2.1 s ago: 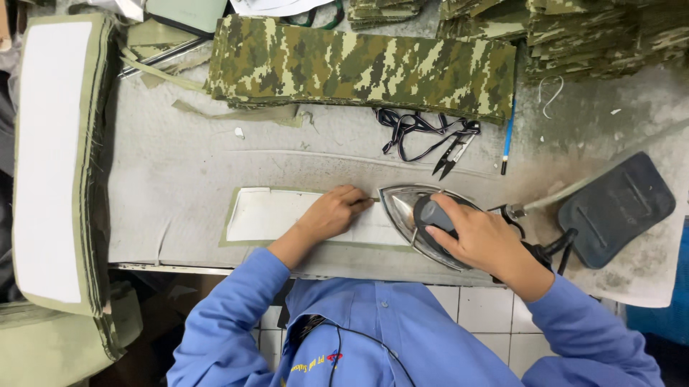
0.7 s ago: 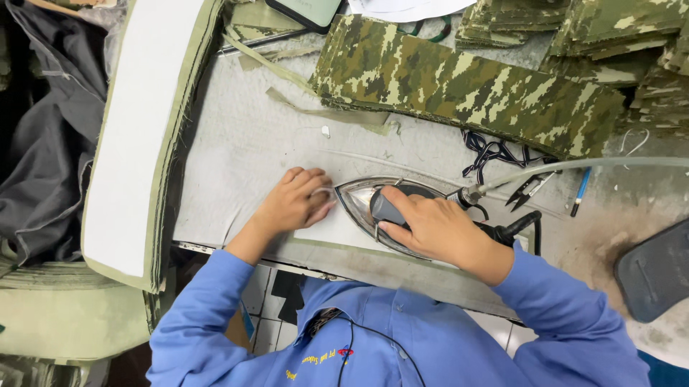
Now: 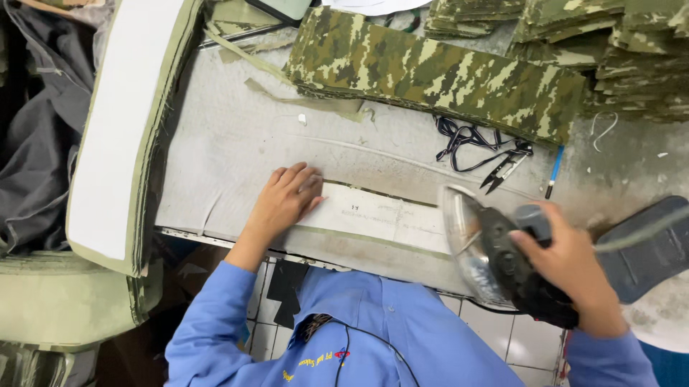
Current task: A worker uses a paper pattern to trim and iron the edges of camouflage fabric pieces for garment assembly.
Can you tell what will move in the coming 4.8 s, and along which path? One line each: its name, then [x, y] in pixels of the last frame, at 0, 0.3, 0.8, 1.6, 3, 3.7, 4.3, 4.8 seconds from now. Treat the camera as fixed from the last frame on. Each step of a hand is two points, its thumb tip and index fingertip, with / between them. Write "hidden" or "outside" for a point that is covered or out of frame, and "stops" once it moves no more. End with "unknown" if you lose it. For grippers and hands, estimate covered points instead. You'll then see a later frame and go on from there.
steam iron: [506, 258] [615, 265] stops
paper pattern: [382, 218] [396, 220] [393, 222] [410, 165] stops
camouflage fabric piece with white backing: [382, 224] [396, 225] [391, 228] [396, 223] [428, 77] stops
camouflage fabric piece with white backing: [121, 124] [121, 124] [121, 124] [121, 124] [115, 129] [166, 126] [414, 227] [397, 225]
left hand: [323, 202]/[317, 189] [289, 202]/[284, 192] [287, 207]/[280, 203] [297, 217]/[274, 186] [126, 167]/[84, 177] [194, 180]/[158, 157] [349, 207]/[343, 200] [301, 163]/[285, 151]
right hand: [513, 241]/[522, 220] [644, 245]/outside [495, 254]/[507, 258] [367, 245]/[363, 214] [498, 194]/[510, 188] [484, 216]/[489, 208] [485, 230]/[484, 226] [492, 203]/[517, 189]

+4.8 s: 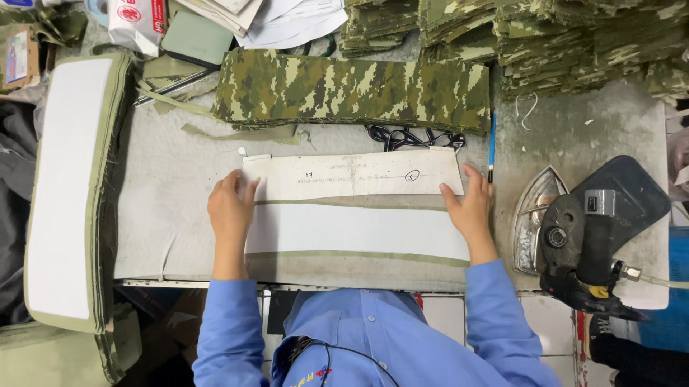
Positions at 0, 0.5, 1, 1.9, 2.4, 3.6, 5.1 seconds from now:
steam iron: [571, 236] [571, 236] [571, 236] [571, 236] [571, 236] [571, 236] [499, 244]
paper pattern: [352, 175] [364, 226] [364, 226] [349, 225] [345, 218] [355, 227] [358, 226]
thread snips with lanyard: [447, 141] [447, 141] [447, 141] [318, 166] [261, 164] [449, 175] [449, 153]
left hand: [255, 187]/[238, 179] [255, 221]/[250, 219] [257, 226]/[253, 223] [259, 223]/[259, 220] [278, 228]/[281, 214] [411, 213]/[408, 202] [425, 220]/[431, 213]
right hand: [444, 193]/[464, 175] [473, 240]/[476, 228] [471, 245]/[470, 235] [339, 184]/[345, 172] [284, 197]/[292, 174] [446, 203]/[452, 178] [508, 231]/[515, 205]

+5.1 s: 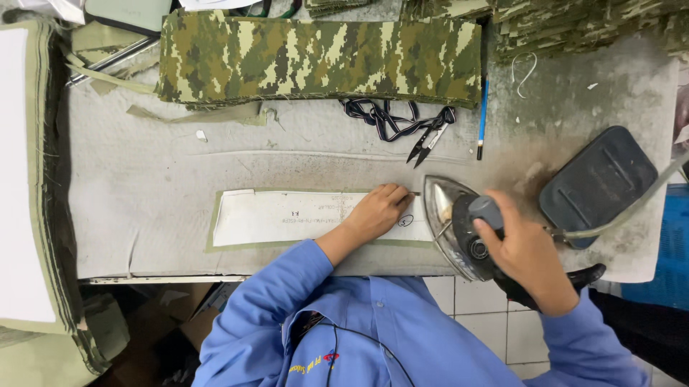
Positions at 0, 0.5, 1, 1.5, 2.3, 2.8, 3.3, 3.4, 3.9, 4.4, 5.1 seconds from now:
steam iron: [479, 236] [404, 217] [326, 207] [297, 203] [528, 215] [570, 213] stops
paper pattern: [334, 216] [329, 219] [284, 223] [263, 227] [342, 218] [342, 219] [322, 143] stops
camouflage fabric piece with white backing: [334, 220] [332, 224] [293, 228] [277, 232] [349, 222] [342, 224] [341, 219] [330, 216] [435, 148] [327, 65] [324, 60]
camouflage fabric piece with white backing: [16, 177] [16, 177] [16, 177] [16, 177] [16, 177] [16, 177] [16, 177] [16, 177] [16, 177] [16, 177] [3, 183]
left hand: [404, 209]/[411, 202] [324, 211]/[331, 206] [260, 208]/[266, 200] [242, 212]/[236, 209] [260, 217]/[255, 207] [229, 230]/[218, 226] [221, 215]/[183, 206] [229, 228]/[199, 217] [285, 221]/[290, 211] [247, 32]/[247, 36] [25, 215]/outside
right hand: [487, 227]/[496, 197] [394, 227]/[390, 191] [311, 223]/[307, 186] [273, 226]/[268, 189] [542, 191]/[579, 182] [443, 226]/[459, 223] [440, 184]/[470, 161] [406, 202]/[417, 183] [360, 213]/[383, 190] [441, 94]/[459, 69] [416, 185]/[423, 177]

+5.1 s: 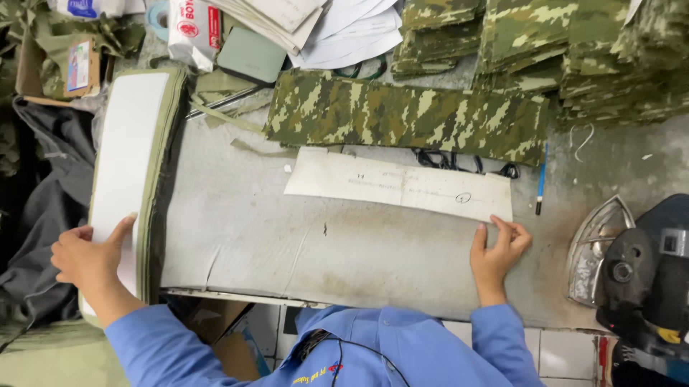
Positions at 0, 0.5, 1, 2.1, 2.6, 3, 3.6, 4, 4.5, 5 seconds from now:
paper pattern: [401, 185] [401, 185] [401, 185] [393, 258] [395, 259] [394, 259] [370, 257] [368, 253] [374, 255] [382, 257]
thread snips with lanyard: [504, 171] [504, 171] [504, 171] [504, 171] [504, 171] [486, 187] [320, 207] [312, 206] [341, 202] [481, 220]
camouflage fabric piece with white backing: [122, 193] [189, 199] [406, 259] [394, 262] [394, 262] [394, 262] [386, 258] [390, 257] [391, 257] [380, 262]
left hand: [134, 223]/[90, 240] [219, 242]/[188, 222] [344, 246]/[341, 236] [287, 252]/[282, 249] [286, 249]/[283, 247] [288, 249]/[288, 247] [290, 252]/[294, 245] [309, 252]/[316, 241] [318, 251]/[317, 241] [429, 244]/[429, 236]
right hand: [484, 232]/[492, 225] [458, 253]/[468, 237] [495, 257]/[501, 256] [502, 279]/[503, 268] [504, 270]/[501, 262] [495, 190]/[488, 188] [325, 217]/[338, 197] [316, 224]/[323, 201] [344, 219]/[354, 195] [476, 240]/[485, 217]

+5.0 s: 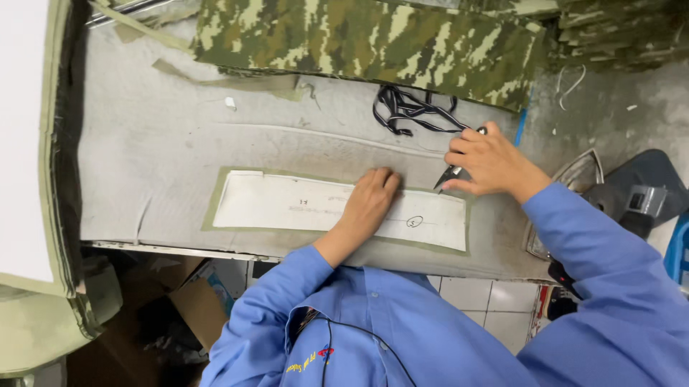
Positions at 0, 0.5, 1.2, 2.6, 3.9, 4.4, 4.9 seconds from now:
steam iron: [581, 210] [581, 210] [605, 227] [363, 198] [583, 223] [594, 230] [594, 230]
paper pattern: [342, 209] [347, 207] [351, 205] [298, 208] [354, 211] [353, 211] [369, 154]
thread snips with lanyard: [452, 171] [457, 170] [464, 130] stops
camouflage fabric piece with white backing: [342, 213] [338, 214] [342, 210] [310, 212] [354, 215] [349, 214] [348, 209]
left hand: [394, 196]/[395, 187] [428, 192]/[429, 196] [425, 206]/[435, 199] [273, 185]/[281, 179] [238, 195]/[230, 185] [227, 209]/[224, 208] [232, 206]/[213, 199]
right hand: [444, 193]/[456, 168] [446, 195]/[450, 170] [641, 208]/[679, 192] [339, 212]/[337, 174] [604, 200]/[652, 195] [449, 216]/[468, 212] [378, 206]/[386, 176]

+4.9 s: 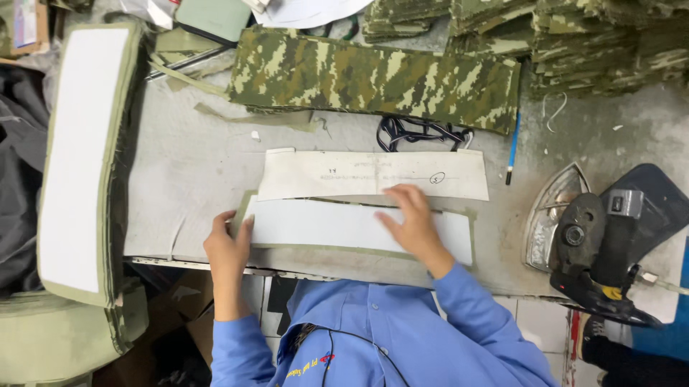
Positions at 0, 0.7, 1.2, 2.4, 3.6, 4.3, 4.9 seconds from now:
paper pattern: [375, 174] [375, 174] [375, 174] [375, 174] [366, 227] stops
thread snips with lanyard: [461, 141] [461, 141] [461, 141] [461, 141] [461, 141] [461, 141] [410, 144]
camouflage fabric piece with white backing: [355, 227] [428, 140] [386, 82] [378, 76] stops
camouflage fabric piece with white backing: [81, 159] [81, 159] [81, 159] [317, 282] [365, 231] stops
left hand: [252, 225]/[236, 219] [298, 135]/[298, 132] [287, 49]/[266, 35] [315, 308]/[327, 282] [260, 217]/[254, 213] stops
right hand: [382, 222]/[387, 194] [493, 150]/[562, 148] [474, 119]/[491, 101] [378, 302]/[387, 243] [475, 248]/[479, 236] [474, 241]/[473, 233] [416, 160]/[414, 156]

